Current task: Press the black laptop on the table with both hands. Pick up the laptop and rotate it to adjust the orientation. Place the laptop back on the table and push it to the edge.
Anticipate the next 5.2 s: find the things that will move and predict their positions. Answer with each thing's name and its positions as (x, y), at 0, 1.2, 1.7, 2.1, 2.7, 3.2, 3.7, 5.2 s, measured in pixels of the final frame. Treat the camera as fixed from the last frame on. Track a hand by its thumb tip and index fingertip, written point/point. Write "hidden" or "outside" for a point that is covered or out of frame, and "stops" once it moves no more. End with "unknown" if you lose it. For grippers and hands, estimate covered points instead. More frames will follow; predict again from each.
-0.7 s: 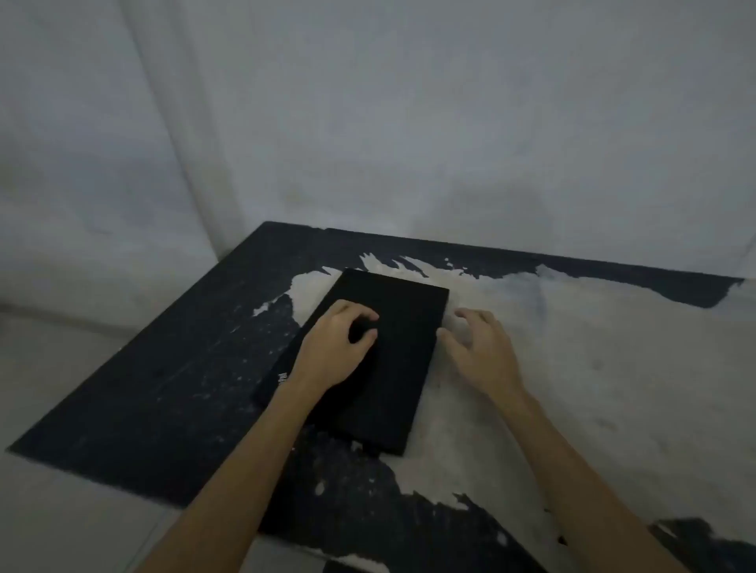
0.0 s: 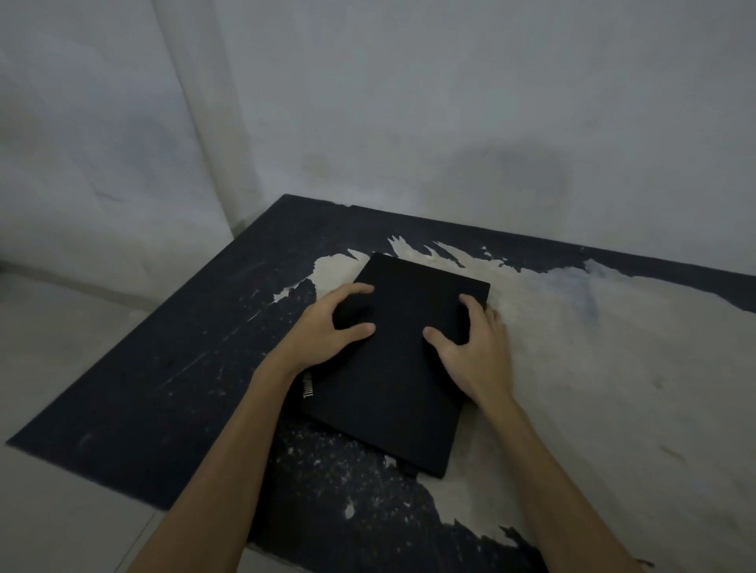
black ThinkPad laptop: (397, 352) (458, 348) (492, 375) (496, 369) (491, 275) (489, 224) (544, 270) (536, 305)
left hand: (371, 327)/(373, 289) (396, 263)/(391, 230) (477, 204)/(452, 245) (467, 199)/(460, 244) (361, 149)/(384, 183) (323, 168)/(356, 189) (409, 220)/(420, 213) (467, 290)/(440, 267)
right hand: (426, 326)/(462, 293) (517, 279)/(527, 246) (531, 268)/(532, 227) (523, 258)/(518, 214) (588, 191)/(566, 176) (606, 221)/(673, 145) (660, 264)/(700, 211) (625, 308)/(611, 310)

